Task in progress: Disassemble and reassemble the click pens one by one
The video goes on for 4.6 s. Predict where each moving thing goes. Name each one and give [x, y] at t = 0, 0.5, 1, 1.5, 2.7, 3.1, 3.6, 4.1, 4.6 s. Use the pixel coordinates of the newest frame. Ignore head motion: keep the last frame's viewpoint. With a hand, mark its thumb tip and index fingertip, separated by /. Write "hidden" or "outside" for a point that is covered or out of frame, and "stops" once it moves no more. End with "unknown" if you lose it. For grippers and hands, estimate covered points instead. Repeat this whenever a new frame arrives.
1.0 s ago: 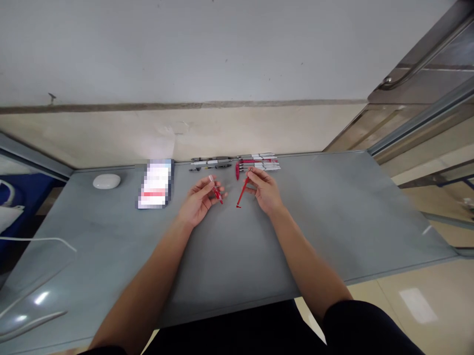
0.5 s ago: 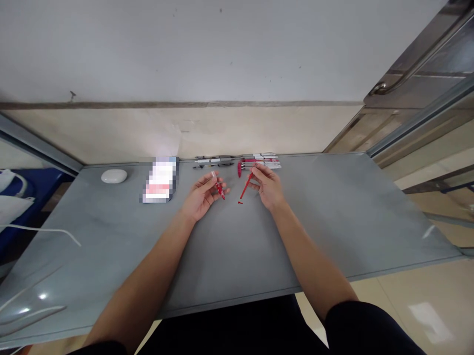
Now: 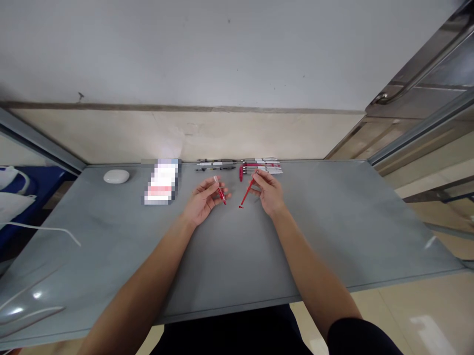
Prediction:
red pen front barrel with grip: [221, 193] [224, 195] [224, 190] [227, 197] [229, 197] [228, 196] [226, 194] [220, 184] [220, 179]
red ink refill: [248, 190] [248, 190] [248, 187] [251, 181] [251, 182] [250, 181] [240, 180] [233, 178] [230, 174]
left hand: [219, 184]/[220, 180] [225, 186]/[225, 181] [235, 183]/[235, 182] [235, 195]/[239, 194] [238, 195]/[241, 193] [237, 193]/[240, 194] [233, 188]/[234, 194] [228, 182]/[229, 190] [224, 177]/[230, 178]
right hand: [255, 175]/[255, 172] [256, 175]/[255, 172] [256, 172]/[258, 171] [263, 168]/[266, 167] [265, 170]/[266, 170] [263, 170]/[265, 170] [249, 171]/[252, 172] [241, 168]/[244, 172] [239, 167]/[240, 171]

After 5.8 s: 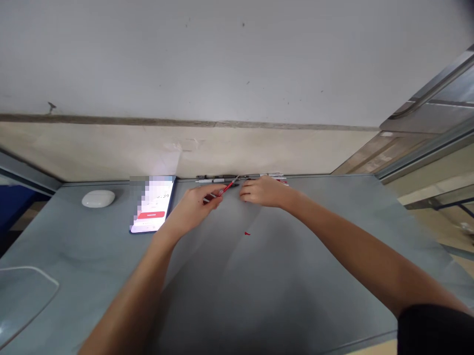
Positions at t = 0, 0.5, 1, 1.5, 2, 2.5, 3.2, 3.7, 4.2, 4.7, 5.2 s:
red pen front barrel with grip: [213, 197] [211, 196] [217, 204] [227, 222] [228, 220] [227, 220] [226, 219] [229, 211] [229, 211] [230, 210] [233, 216]
red ink refill: [228, 186] [225, 187] [233, 195] [242, 213] [243, 213] [242, 213] [242, 213] [240, 207] hidden hidden hidden
red pen rear barrel with clicker: [250, 196] [254, 199] [259, 203] [267, 202] [269, 198] [268, 199] [264, 201] [251, 200] [254, 201] [250, 202] [254, 207]
left hand: [224, 197]/[228, 190] [222, 198]/[227, 191] [227, 206]/[234, 199] [236, 225]/[243, 217] [235, 222]/[240, 221] [233, 221]/[240, 220] [235, 220]/[240, 220] [237, 214]/[243, 211] unknown

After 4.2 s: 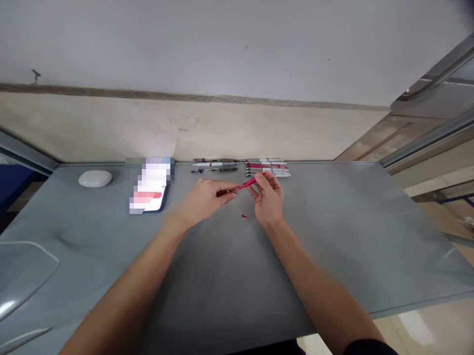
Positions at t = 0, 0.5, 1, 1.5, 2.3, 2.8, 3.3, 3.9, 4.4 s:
red pen front barrel with grip: [225, 191] [226, 191] [228, 196] [228, 195] [230, 200] [227, 195] stops

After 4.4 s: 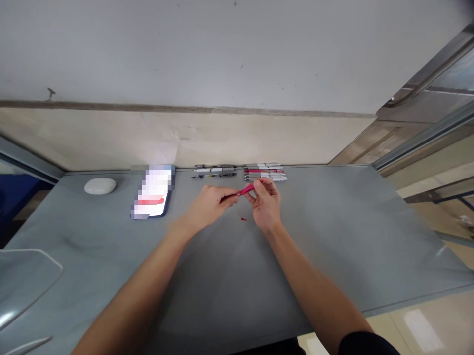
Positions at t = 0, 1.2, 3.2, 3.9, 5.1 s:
red pen front barrel with grip: [229, 197] [230, 198] [228, 199] [231, 202] [258, 184]
red pen rear barrel with clicker: [248, 189] [248, 189] [248, 190] [249, 193] [222, 176]
left hand: [239, 197]/[238, 206] [238, 197]/[238, 204] [239, 198]/[237, 210] [242, 200]/[239, 215] [235, 174]/[234, 180]

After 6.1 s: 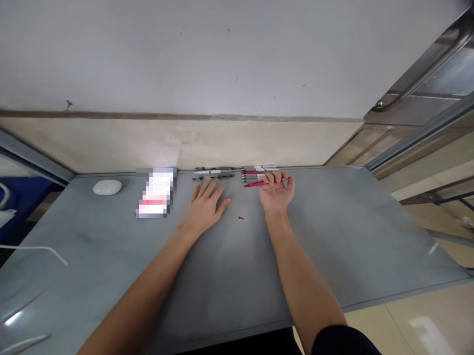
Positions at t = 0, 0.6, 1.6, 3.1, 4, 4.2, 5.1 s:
red pen front barrel with grip: [277, 180] [274, 183] [272, 183] [257, 189] [250, 197] hidden hidden
red pen rear barrel with clicker: [256, 184] [253, 187] [252, 186] [237, 194] [234, 199] [249, 193] [286, 169]
left hand: [228, 199]/[226, 186] [230, 206]/[226, 190] [230, 206]/[227, 190] [231, 196]/[233, 194] [231, 201]/[232, 193] [231, 200]/[230, 187] [233, 202]/[231, 188]
right hand: [292, 174]/[283, 181] [288, 177]/[283, 184] [286, 178]/[282, 185] [278, 174]/[267, 184] [248, 199]/[239, 199] [260, 194]/[252, 193] [295, 170]/[289, 166]

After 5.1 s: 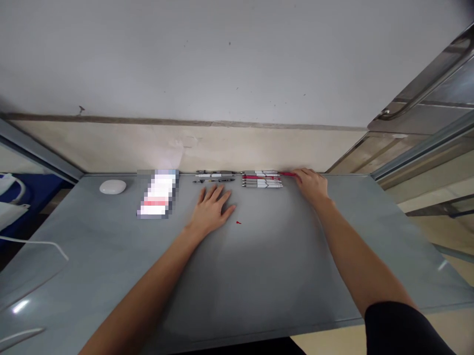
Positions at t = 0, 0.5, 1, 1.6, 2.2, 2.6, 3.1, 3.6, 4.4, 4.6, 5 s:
black and gray click pen: [215, 180] [215, 180] [215, 180] [215, 180] [220, 179] [230, 204] [232, 199] [233, 200] stops
left hand: [233, 206]/[231, 192] [232, 206]/[231, 193] [225, 206]/[225, 193] [218, 199]/[220, 189] [211, 183]/[218, 183] [230, 202]/[237, 200] [234, 203]/[236, 202] [233, 204]/[235, 208] [235, 206]/[236, 211] stops
right hand: [297, 176]/[291, 172] [296, 176]/[290, 173] [282, 182]/[277, 177] [242, 209]/[237, 203] [246, 205]/[239, 200] [246, 193]/[245, 185] [243, 184]/[248, 186] [242, 185]/[246, 188] [244, 186]/[248, 188] stops

